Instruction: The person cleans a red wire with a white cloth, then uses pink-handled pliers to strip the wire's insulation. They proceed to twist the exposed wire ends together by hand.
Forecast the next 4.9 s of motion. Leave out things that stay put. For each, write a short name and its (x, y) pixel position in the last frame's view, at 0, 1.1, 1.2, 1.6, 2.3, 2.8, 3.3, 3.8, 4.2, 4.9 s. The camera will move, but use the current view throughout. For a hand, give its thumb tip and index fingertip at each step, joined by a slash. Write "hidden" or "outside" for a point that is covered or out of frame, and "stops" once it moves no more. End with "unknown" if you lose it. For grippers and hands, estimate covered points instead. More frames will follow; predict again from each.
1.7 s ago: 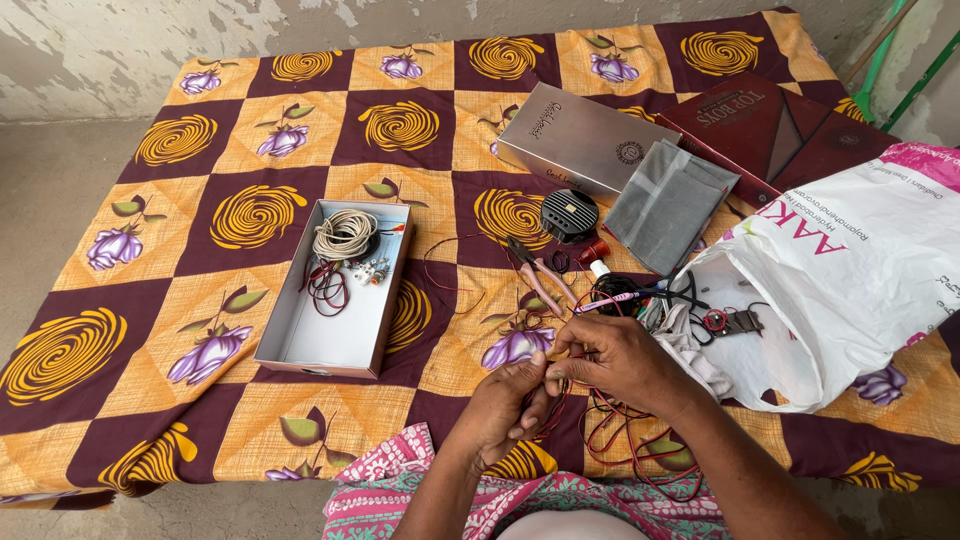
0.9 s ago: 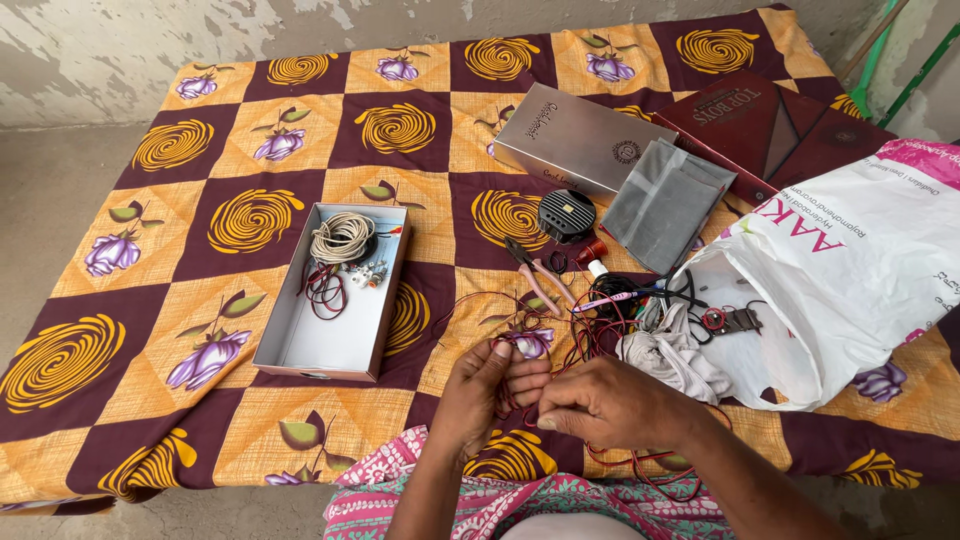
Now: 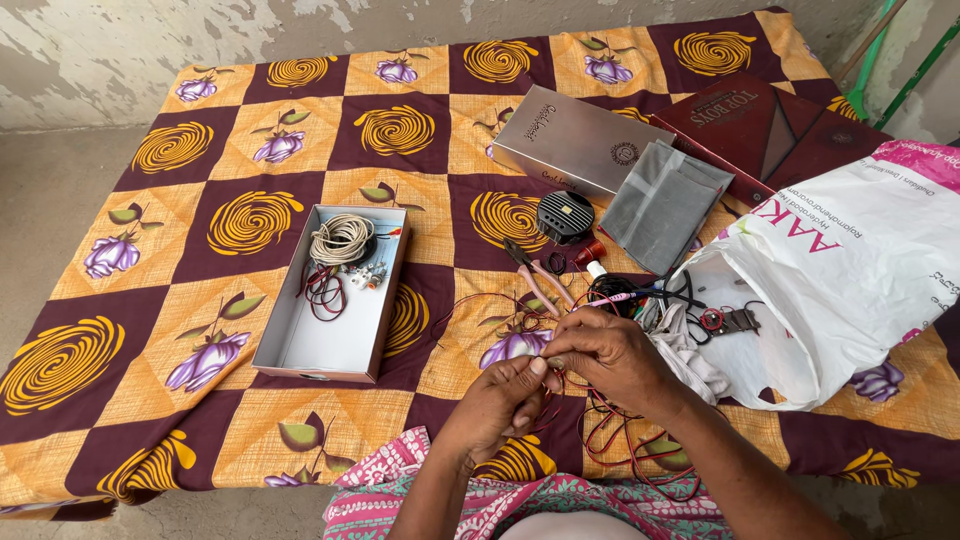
red and black twisted wire: (550, 382) (527, 388) (540, 379) (514, 378) (538, 378) (492, 364) (539, 383) (558, 392) (558, 383) (566, 371)
left hand: (539, 359)/(552, 387) (525, 343)/(541, 358) (531, 351)/(548, 366) (503, 342)/(507, 368) (532, 345)/(548, 366) (471, 328)/(475, 350) (535, 345)/(552, 368) (549, 359)/(550, 378) (541, 346)/(547, 373) (559, 342)/(543, 363)
right hand: (554, 362)/(548, 350) (539, 400)/(537, 384) (539, 376)/(551, 359) (608, 361)/(594, 350) (536, 377)/(550, 356) (626, 345)/(615, 338) (547, 372)/(553, 362) (577, 339)/(568, 328) (565, 348)/(542, 340) (571, 354)/(561, 336)

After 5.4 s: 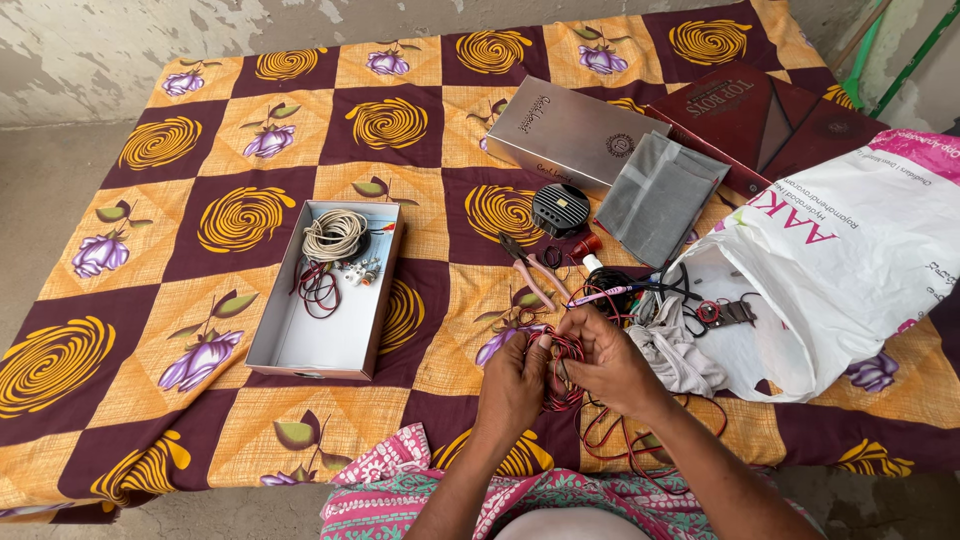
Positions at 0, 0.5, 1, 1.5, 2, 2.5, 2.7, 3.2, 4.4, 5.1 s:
red and black twisted wire: (564, 375) (569, 374) (570, 385) (567, 382) (569, 384) (570, 390) (571, 392) (564, 409) (566, 400) (568, 393)
left hand: (548, 336)/(549, 359) (557, 352)/(549, 366) (573, 364)/(560, 359) (554, 355)/(546, 358) (563, 366)/(556, 363) (570, 360)/(565, 358) (566, 355)/(566, 356) (560, 355)/(559, 363) (563, 359)/(558, 359) (559, 352)/(552, 356)
right hand: (557, 363)/(556, 334) (584, 326)/(575, 323) (567, 341)/(566, 332) (597, 336)/(595, 329) (573, 368)/(567, 348) (579, 376)/(570, 336) (571, 374)/(571, 340) (574, 380)/(572, 371) (578, 372)/(570, 342) (572, 373)/(570, 350)

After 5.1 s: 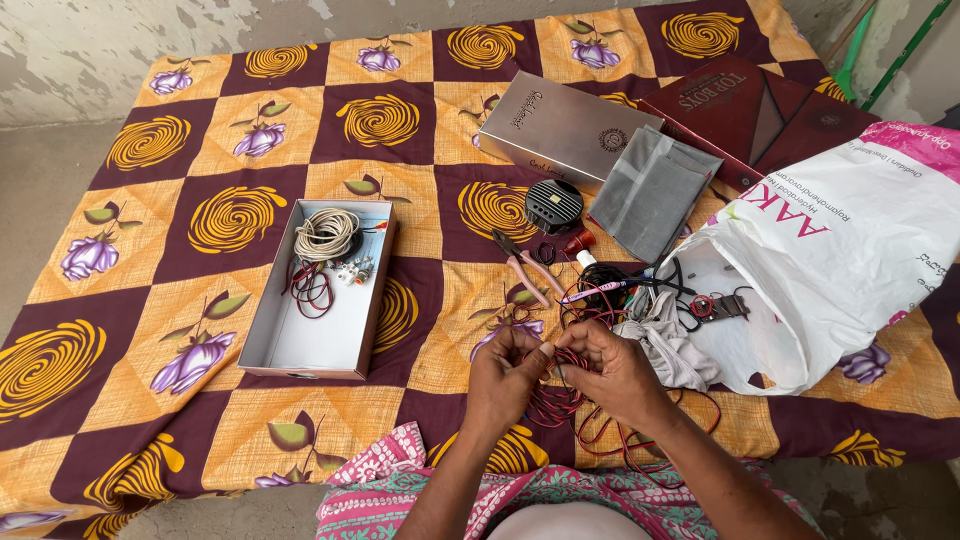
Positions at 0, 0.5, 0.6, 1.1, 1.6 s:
right hand: (561, 370)/(559, 347) (567, 357)/(560, 345) (568, 361)/(557, 347) (584, 347)/(575, 338) (570, 370)/(560, 358)

